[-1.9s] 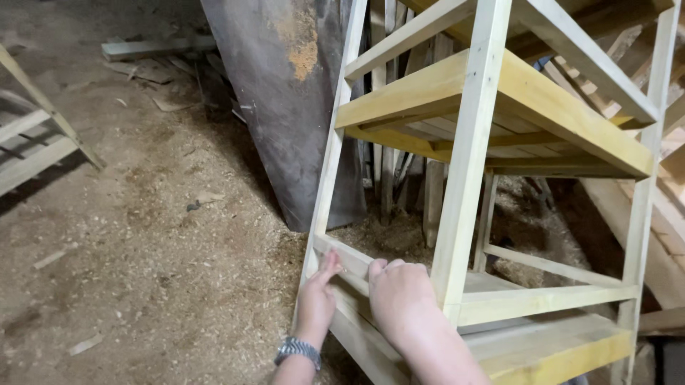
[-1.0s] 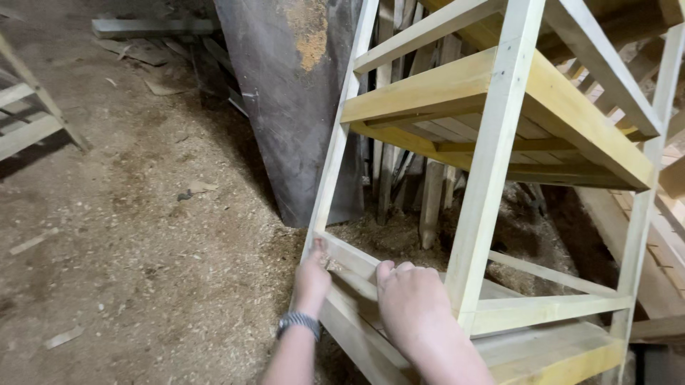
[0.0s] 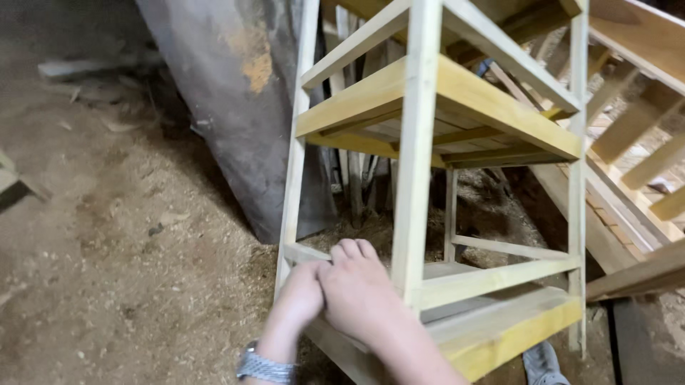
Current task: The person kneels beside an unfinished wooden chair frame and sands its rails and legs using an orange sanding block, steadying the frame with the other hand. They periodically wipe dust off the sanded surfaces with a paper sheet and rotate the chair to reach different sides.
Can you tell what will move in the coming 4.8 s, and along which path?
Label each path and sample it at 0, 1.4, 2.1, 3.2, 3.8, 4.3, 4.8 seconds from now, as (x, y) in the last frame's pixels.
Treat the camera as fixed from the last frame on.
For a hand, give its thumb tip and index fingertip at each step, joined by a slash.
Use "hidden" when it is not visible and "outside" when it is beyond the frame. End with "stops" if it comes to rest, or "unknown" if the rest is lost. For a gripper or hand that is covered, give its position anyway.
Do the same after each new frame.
unfinished wooden frame with three shelves: (428, 150) (453, 145) (452, 151) (447, 136) (435, 131) stops
orange folded sandpaper: hidden (453, 276) hidden (452, 282) (406, 248) (403, 237) (415, 181)
left hand: (327, 273)/(339, 274) (398, 268)/(387, 274) (394, 268)/(385, 278) (399, 249)/(389, 238) (378, 267)/(386, 261) (385, 269)/(395, 264) (385, 267)/(391, 261)
right hand: (330, 293)/(328, 276) (430, 288)/(425, 261) (414, 286)/(407, 258) (454, 286)/(450, 257) (380, 259)/(404, 216) (398, 243)/(425, 202) (401, 198)/(439, 155)

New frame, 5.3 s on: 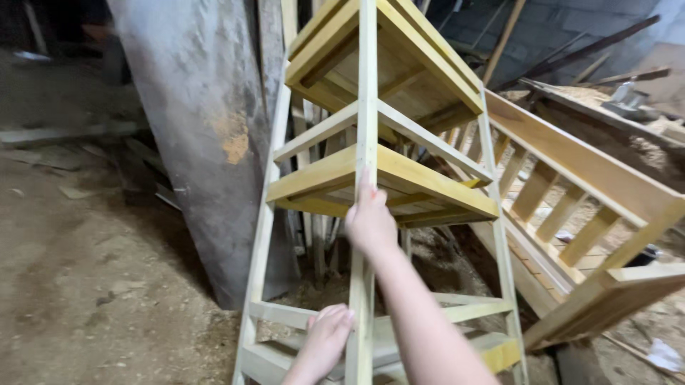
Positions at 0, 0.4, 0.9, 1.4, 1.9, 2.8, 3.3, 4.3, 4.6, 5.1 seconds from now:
unfinished wooden frame with three shelves: (383, 182) (379, 192) (375, 195) (376, 186) (375, 186) (377, 201) (378, 205) (392, 206) (397, 209) (397, 209)
orange folded sandpaper: (374, 194) hidden hidden hidden hidden (346, 323) (359, 272) (369, 288) (400, 366) (409, 375)
left hand: (349, 316)/(350, 321) (354, 326)/(354, 314) (336, 327)/(341, 318) (333, 340)/(339, 315) (335, 344)/(338, 314) (332, 340)/(334, 309) (334, 335)/(338, 309) (332, 299)/(341, 303) (382, 365)/(388, 345) (398, 376)/(399, 365)
right hand: (356, 209)/(372, 171) (359, 246)/(376, 209) (345, 337)/(337, 316) (350, 251)/(356, 245) (358, 204)/(365, 206) (348, 327)/(347, 295) (351, 277)/(381, 246) (361, 298)/(370, 280) (416, 371)/(400, 347) outside/(419, 375)

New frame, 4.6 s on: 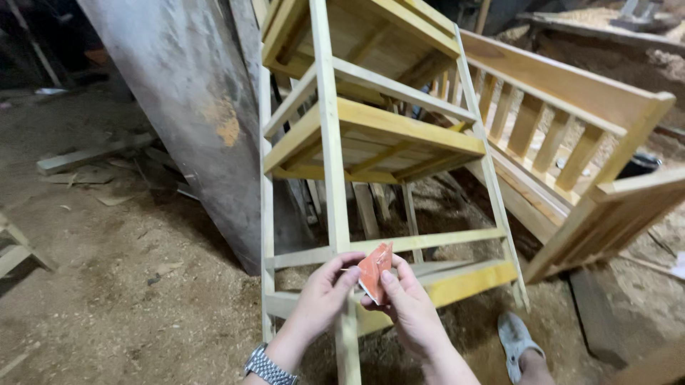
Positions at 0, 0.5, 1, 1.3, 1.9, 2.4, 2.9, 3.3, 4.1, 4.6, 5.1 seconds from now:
unfinished wooden frame with three shelves: (369, 155) (369, 155) (369, 155) (369, 155) (369, 155) (369, 155) (375, 151) (375, 145) (379, 159) (410, 162) (412, 177)
orange folded sandpaper: (375, 272) (386, 281) (395, 277) (393, 275) (427, 278) (375, 296) (369, 294) (403, 223) hidden hidden hidden
left hand: (356, 270)/(363, 258) (376, 282)/(378, 276) (371, 268)/(375, 266) (364, 259)/(368, 259) (365, 254)/(368, 252) (321, 254)/(314, 244) (345, 187)/(327, 174) (326, 211)/(309, 195) (296, 288)/(280, 276) (308, 272)/(298, 257) (290, 264)/(282, 259)
right hand: (387, 273)/(376, 261) (396, 297)/(396, 281) (407, 298)/(409, 283) (398, 303)/(401, 286) (438, 285)/(440, 262) (374, 304)/(368, 293) (378, 293)/(378, 301) (411, 202)/(413, 209) (354, 115)/(354, 96) (404, 110)/(406, 97) (392, 120)/(393, 108)

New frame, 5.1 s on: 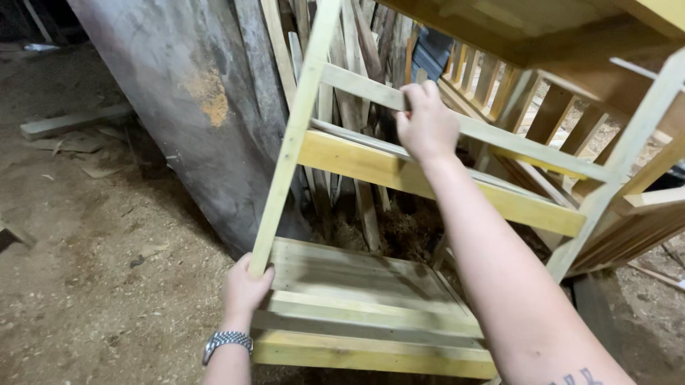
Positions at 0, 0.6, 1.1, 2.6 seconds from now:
unfinished wooden frame with three shelves: (417, 180) (384, 172) (380, 166) (367, 171)
orange folded sandpaper: hidden (412, 317) (396, 343) (366, 316)
left hand: (274, 267)/(266, 260) (254, 274)/(244, 275) (262, 286)/(253, 282) (263, 314)/(240, 293)
right hand: (400, 112)/(403, 98) (411, 291)/(415, 286) (397, 352)/(397, 334) (349, 323)/(353, 323)

